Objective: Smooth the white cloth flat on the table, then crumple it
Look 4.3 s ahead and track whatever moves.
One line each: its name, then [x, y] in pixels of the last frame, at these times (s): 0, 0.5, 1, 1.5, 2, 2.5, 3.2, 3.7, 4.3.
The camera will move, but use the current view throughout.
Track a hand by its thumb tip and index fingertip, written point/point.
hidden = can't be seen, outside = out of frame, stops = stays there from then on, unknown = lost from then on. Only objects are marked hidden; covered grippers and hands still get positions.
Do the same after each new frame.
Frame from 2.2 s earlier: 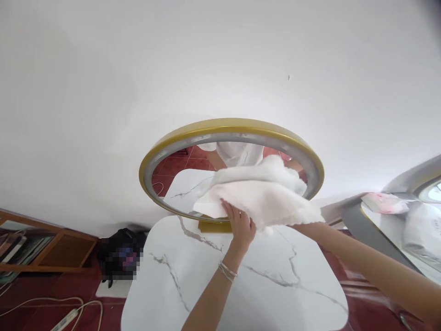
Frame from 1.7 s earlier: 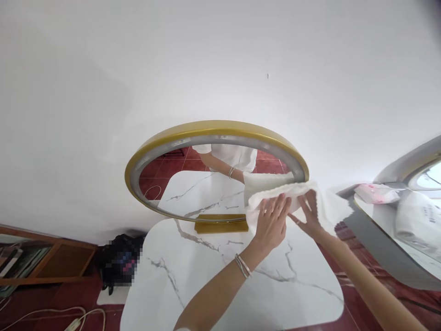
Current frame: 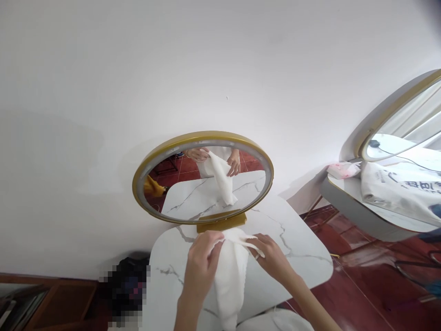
white cloth: [232, 274] [226, 284] [256, 294] [291, 261] [287, 259] [285, 256] [274, 236] [271, 230] [277, 230]
left hand: [218, 243]/[225, 241] [170, 285]/[175, 283] [187, 304]/[186, 296] [240, 230]/[236, 219] [250, 228]/[252, 226] [261, 232]/[251, 220] [254, 214]/[248, 208] unknown
right hand: [253, 246]/[244, 244] [275, 253]/[278, 264] [332, 286]/[331, 249] [304, 218]/[306, 203] [289, 235]/[285, 224] [273, 235]/[270, 220] [259, 218]/[255, 209] [268, 205]/[263, 198] [286, 217]/[280, 206]

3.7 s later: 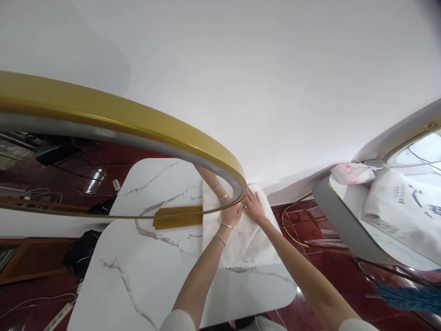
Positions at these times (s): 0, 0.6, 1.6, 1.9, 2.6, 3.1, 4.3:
white cloth: [241, 232] [247, 235] [237, 268] [221, 278] [160, 272] [144, 249] [185, 281]
right hand: [245, 203]/[242, 193] [261, 222]/[258, 207] [247, 254]/[253, 236] [227, 257]/[231, 241] [169, 253]/[168, 238] [147, 225]/[154, 212] [177, 287]/[182, 264]

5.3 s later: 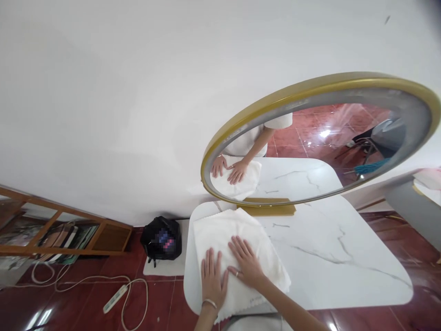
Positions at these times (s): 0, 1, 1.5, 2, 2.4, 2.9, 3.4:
white cloth: [234, 257] [306, 262] [319, 272] [384, 294] [407, 160] [347, 168] [343, 144]
left hand: [223, 268]/[220, 251] [283, 246]/[277, 235] [303, 279]/[303, 277] [305, 256]/[304, 260] [430, 48]/outside [413, 126]/[395, 134] [372, 59]/[352, 74]
right hand: [230, 266]/[229, 243] [305, 266]/[298, 250] [318, 277]/[309, 265] unknown

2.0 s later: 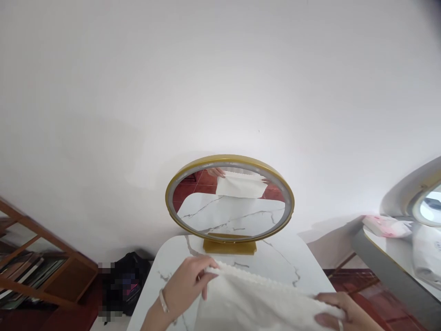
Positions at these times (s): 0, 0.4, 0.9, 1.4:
white cloth: [262, 303] [272, 200] [268, 207] [240, 189]
left hand: [215, 269]/[217, 275] [248, 152]/[251, 138] [287, 181]/[284, 185] [239, 151]/[240, 154]

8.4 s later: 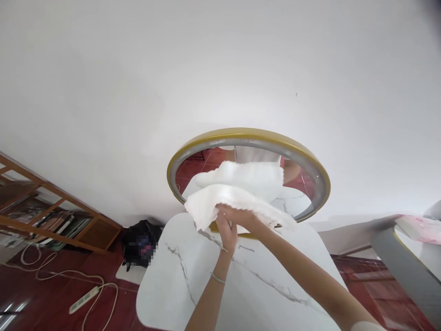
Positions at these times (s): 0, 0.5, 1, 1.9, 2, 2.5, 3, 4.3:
white cloth: [234, 204] [259, 251] [252, 276] outside outside [302, 300] [299, 294] [287, 261]
left hand: [233, 214]/[230, 205] [244, 270]/[248, 268] [226, 255]/[224, 244] [227, 285]/[230, 274] [236, 295]/[238, 282] [255, 248]/[253, 236] [256, 240]/[256, 233] [275, 232]/[271, 222]

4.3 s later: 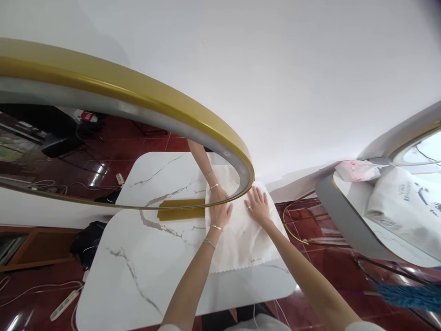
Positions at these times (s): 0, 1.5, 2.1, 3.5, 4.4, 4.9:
white cloth: [241, 230] [251, 225] [238, 261] [180, 266] [138, 264] [137, 251]
left hand: [230, 206]/[227, 196] [249, 228]/[247, 214] [232, 275]/[228, 256] [181, 248]/[176, 229] [137, 246]/[132, 230] [130, 261]/[123, 246]
right hand: [247, 202]/[248, 190] [261, 223]/[263, 208] [248, 272]/[252, 250] [187, 241]/[191, 225] [144, 239]/[148, 222] [140, 249]/[143, 231]

